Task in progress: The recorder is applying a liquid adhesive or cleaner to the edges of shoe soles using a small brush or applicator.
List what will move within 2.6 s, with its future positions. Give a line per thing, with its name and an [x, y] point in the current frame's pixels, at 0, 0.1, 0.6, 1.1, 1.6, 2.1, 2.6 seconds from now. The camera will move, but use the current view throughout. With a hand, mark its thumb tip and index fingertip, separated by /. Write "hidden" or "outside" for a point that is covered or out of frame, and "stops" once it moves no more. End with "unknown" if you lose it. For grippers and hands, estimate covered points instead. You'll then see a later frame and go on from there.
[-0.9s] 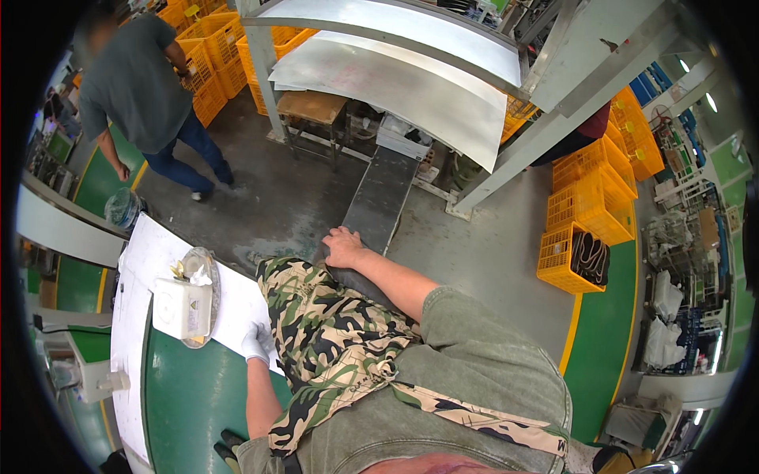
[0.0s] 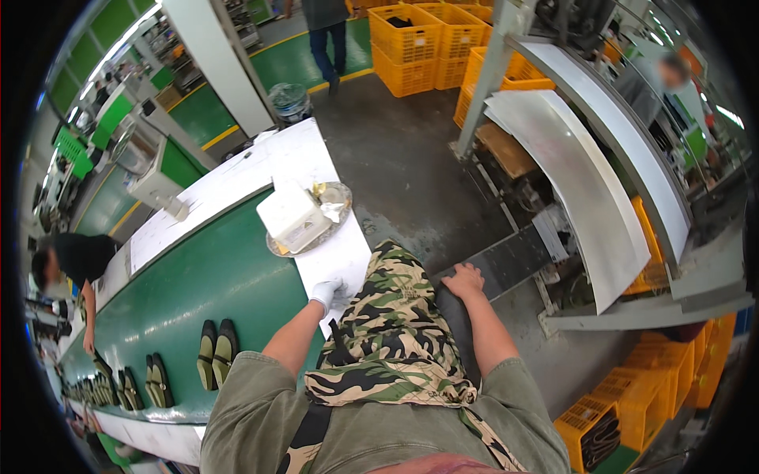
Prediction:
olive green shoe with black toe: [224, 352] [224, 352] [224, 352] [224, 352] [233, 348] [250, 346] [253, 346]
small yellow-handled brush: [318, 190] [318, 190] [318, 190] [318, 190] [318, 190] [324, 185] [337, 179]
left hand: [340, 277]/[345, 287] [340, 275]/[346, 286] [342, 277]/[347, 282] [307, 300]/[309, 301] [241, 363]/[223, 358] [264, 362]/[246, 363] [266, 360]/[248, 361]
right hand: [446, 280]/[457, 268] [446, 279]/[457, 267] [448, 280]/[460, 267] [452, 274]/[463, 260] [402, 205]/[404, 203] [327, 189]/[337, 187] [345, 179]/[350, 177]

